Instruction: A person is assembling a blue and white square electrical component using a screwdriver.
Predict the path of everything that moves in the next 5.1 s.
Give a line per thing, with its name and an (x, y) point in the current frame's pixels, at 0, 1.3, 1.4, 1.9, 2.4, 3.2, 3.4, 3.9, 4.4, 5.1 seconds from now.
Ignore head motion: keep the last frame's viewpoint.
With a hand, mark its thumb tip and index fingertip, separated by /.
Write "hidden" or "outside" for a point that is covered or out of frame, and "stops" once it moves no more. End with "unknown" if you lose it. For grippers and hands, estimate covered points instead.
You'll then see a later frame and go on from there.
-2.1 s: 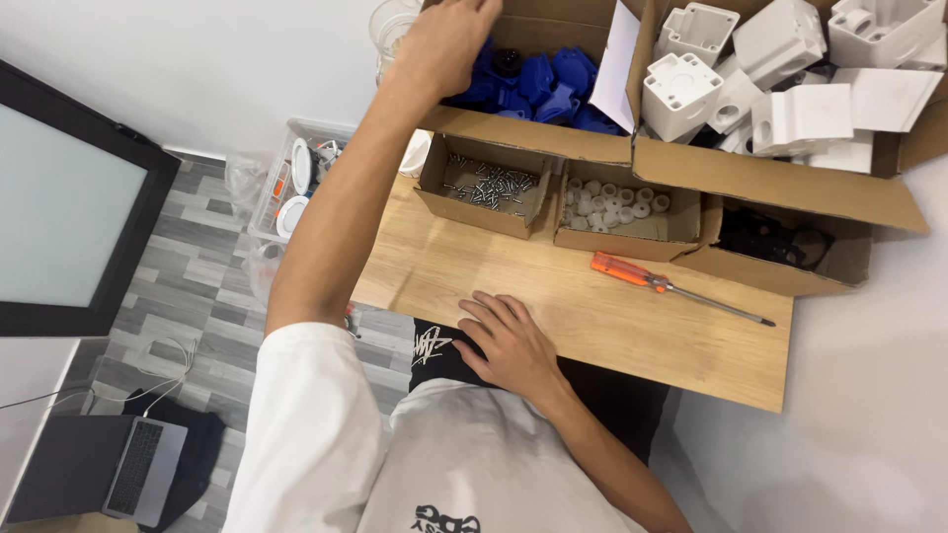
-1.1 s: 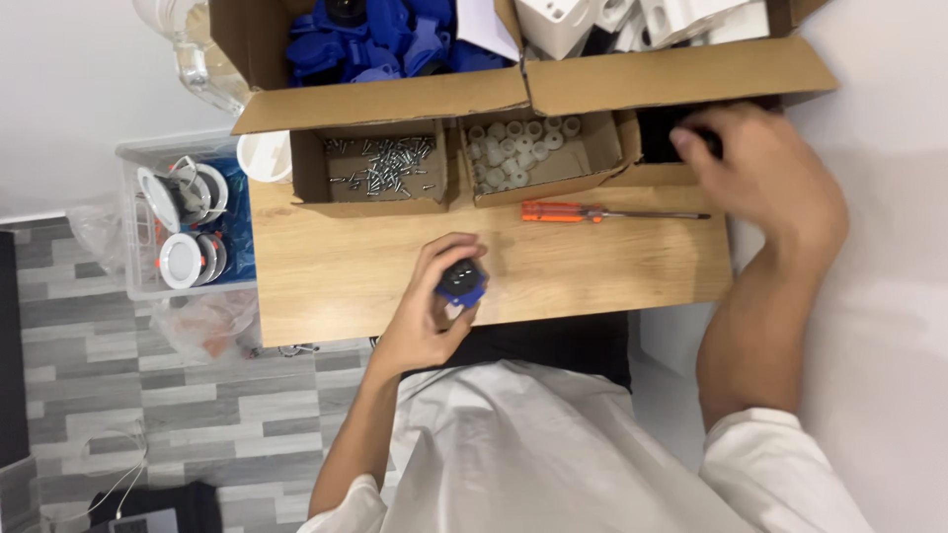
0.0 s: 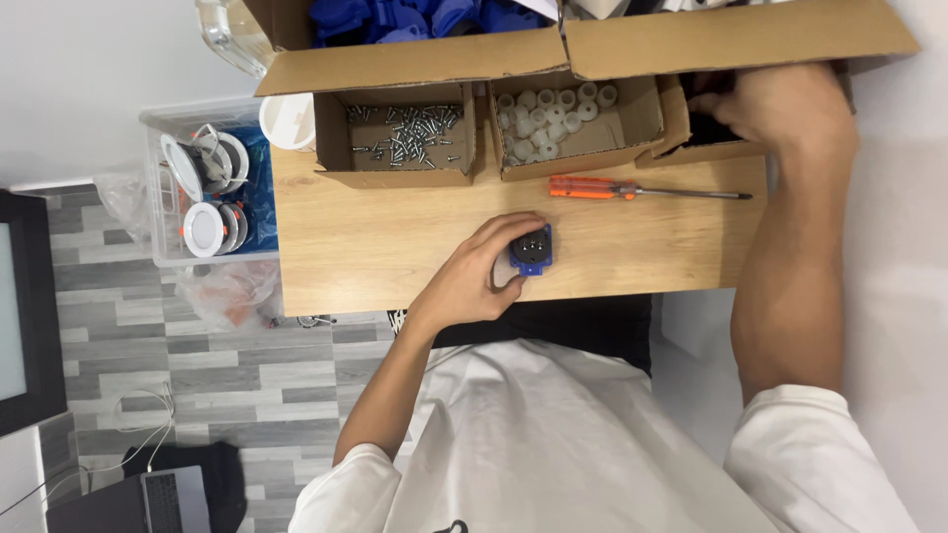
black rubber gasket: hidden (533, 270) (537, 263) (536, 241) (530, 238) (530, 236) (531, 237) stops
left hand: (518, 279)/(544, 223) (523, 276)/(531, 273) (524, 270)/(532, 270) (514, 245)/(528, 244) (509, 246)/(523, 243) (518, 248)/(524, 242) (519, 251)/(525, 247) (511, 257)/(515, 259) (530, 271)/(515, 259) (535, 267)/(513, 234)
right hand: (695, 102)/(702, 96) (555, 277)/(548, 285) (555, 271)/(550, 280) (564, 242)/(549, 248) (558, 245)/(543, 247) (550, 241)/(540, 241) (547, 244)/(541, 244) (556, 248)/(546, 259) (554, 255)/(542, 260) (555, 223)/(541, 216)

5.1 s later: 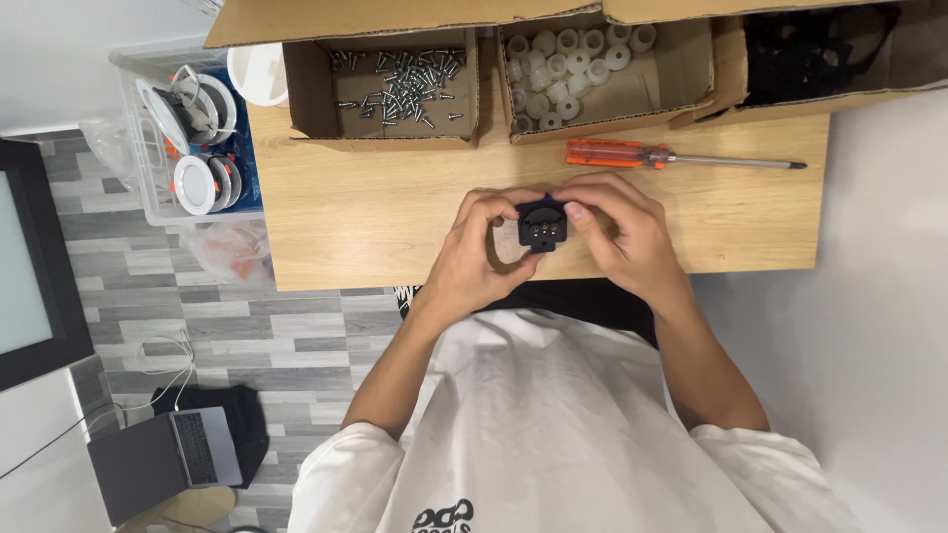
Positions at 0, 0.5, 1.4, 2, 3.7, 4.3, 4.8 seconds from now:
blue socket with black terminal core: (542, 224) (541, 222) (552, 216) (545, 206) (516, 220) (501, 208) (465, 218)
black rubber gasket: (542, 227) (541, 226) (552, 214) (543, 207) (517, 218) (501, 207) hidden
white square plastic housing: hidden hidden hidden hidden outside (591, 228) (553, 237)
left hand: (546, 252)/(521, 216) (541, 247)/(522, 215) (529, 215)/(534, 186) (529, 228)/(539, 185) (529, 255)/(504, 189) (522, 244)/(491, 173) (495, 249)/(458, 173)
right hand: (570, 203)/(554, 195) (558, 206)/(553, 198) (575, 203)/(582, 191) (570, 221)/(573, 179) (773, 4)/outside (573, 265)/(605, 192) (556, 264)/(563, 204)

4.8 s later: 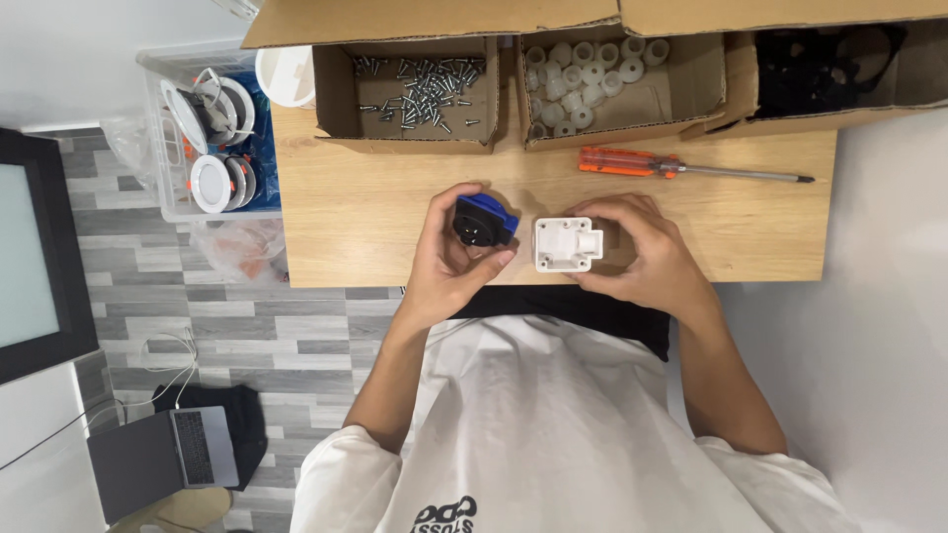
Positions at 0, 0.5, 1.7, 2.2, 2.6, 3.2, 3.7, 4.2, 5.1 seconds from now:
blue socket with black terminal core: (483, 222) (528, 244) (572, 248) (568, 247) (566, 252) (572, 252) (566, 251) (567, 251) (545, 239)
left hand: (510, 254)/(477, 179) (558, 277)/(523, 237) (589, 278)/(575, 242) (585, 270)/(583, 236) (579, 275)/(578, 243) (576, 271)/(577, 249) (589, 282)/(579, 245) (580, 275)/(583, 233) (573, 267)/(546, 205)
right hand: (568, 271)/(577, 213) (565, 273)/(578, 213) (571, 279)/(580, 214) (569, 274)/(576, 214) (569, 276)/(578, 222) (586, 162)/(581, 125) (551, 99)/(535, 75) (572, 90)/(564, 75) (600, 244)/(599, 230)

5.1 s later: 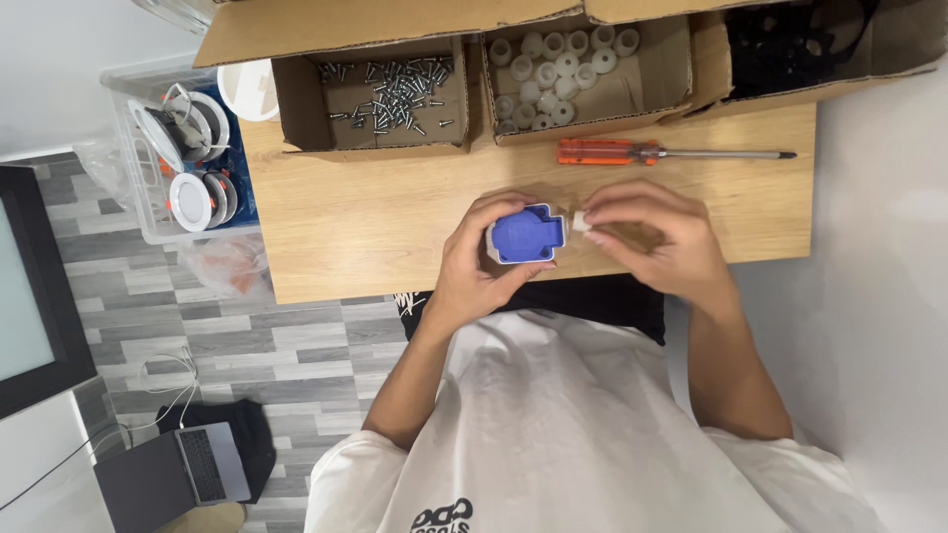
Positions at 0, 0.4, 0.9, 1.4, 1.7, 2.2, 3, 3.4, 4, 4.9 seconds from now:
blue socket with black terminal core: (526, 235) (527, 236) (527, 237) (522, 237) (523, 237) (520, 233) (522, 234) (523, 235) (524, 247) (527, 263)
small white threaded cap: (581, 221) (575, 229) (572, 233) (571, 238) (572, 236) (572, 232) (572, 235) (572, 234) (571, 241) hidden
left hand: (557, 261)/(524, 200) (558, 261)/(523, 203) (558, 267)/(525, 205) (551, 270)/(515, 203) (554, 266)/(520, 204) (551, 266)/(514, 200) (552, 268)/(517, 202) (553, 266)/(518, 202) (557, 272)/(525, 217) (550, 266)/(530, 239)
right hand: (583, 236)/(580, 222) (579, 238)/(570, 220) (579, 234)/(570, 238) (572, 241)/(569, 229) (573, 242)/(567, 233) (567, 256)/(567, 230) (568, 253)/(573, 226) (573, 244)/(567, 238) (569, 241)/(568, 242) (570, 205)/(570, 232)

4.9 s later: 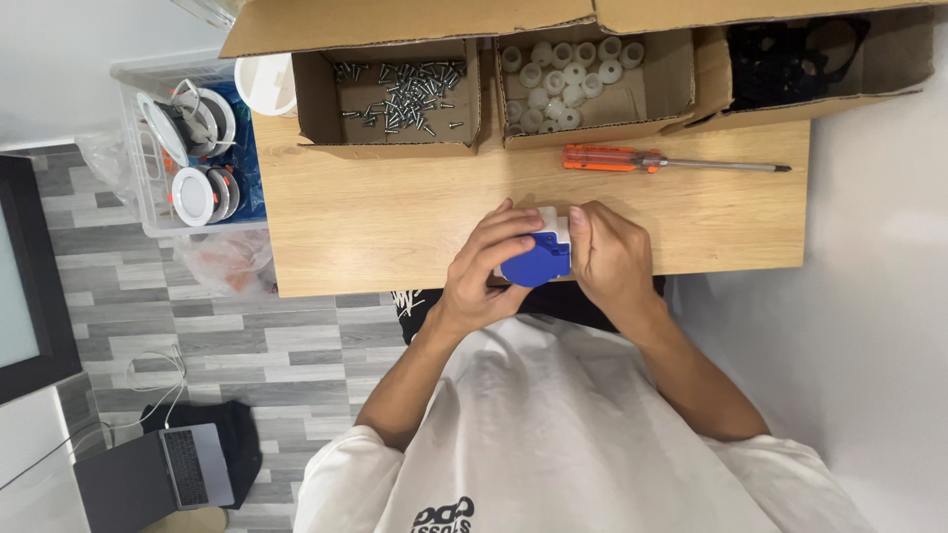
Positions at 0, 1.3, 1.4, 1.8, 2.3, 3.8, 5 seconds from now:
blue socket with black terminal core: (535, 261) (545, 250) (544, 246) (537, 228) (537, 229) (534, 237) (534, 237)
white square plastic housing: (544, 228) (539, 255) (538, 251) (533, 231) (533, 232) (530, 240) (530, 240)
orange-handled screwdriver: (652, 161) (650, 143) (591, 125) (512, 103) (513, 102) (707, 162) (700, 192)
small metal screw: hidden hidden hidden hidden hidden (440, 163) (492, 210)
left hand: (555, 266)/(538, 238) (555, 266)/(561, 232) (558, 264)/(561, 230) (552, 246)/(555, 211) (555, 246)/(555, 209) (451, 151)/(444, 134) (499, 202)/(492, 195)
right hand: (575, 210)/(573, 236) (670, 149)/(745, 123) (602, 144)/(657, 97) (511, 125)/(510, 90) (509, 123)/(508, 90) (780, 189)/(890, 138) (778, 215)/(862, 156)

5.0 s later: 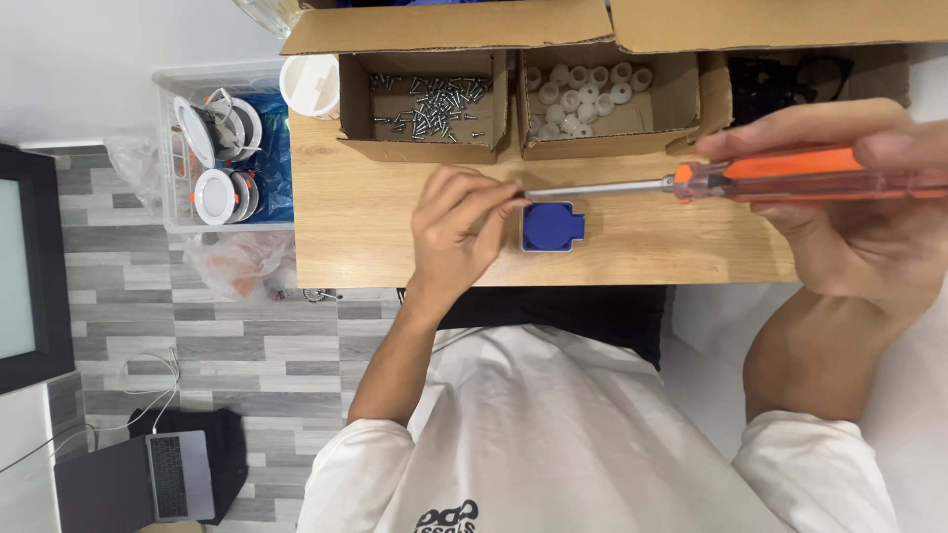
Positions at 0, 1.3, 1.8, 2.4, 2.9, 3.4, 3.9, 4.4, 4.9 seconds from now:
orange-handled screwdriver: (711, 181) (643, 165) (633, 168) (639, 170) (640, 175) (627, 186) (621, 185) (614, 192) (624, 185)
small metal screw: (520, 194) (578, 208) stops
left hand: (522, 195)/(516, 187) (596, 256)/(577, 206) (596, 254)/(578, 206) (594, 252)/(570, 211) (595, 255)/(575, 207) stops
right hand: (780, 199)/(852, 135) (582, 166)/(644, 90) (658, 170)/(626, 93) (556, 216)/(652, 118) (619, 203)/(651, 93) (570, 247)/(655, 109) (623, 191)/(638, 113) (581, 205)/(601, 148) (573, 205)/(625, 132)

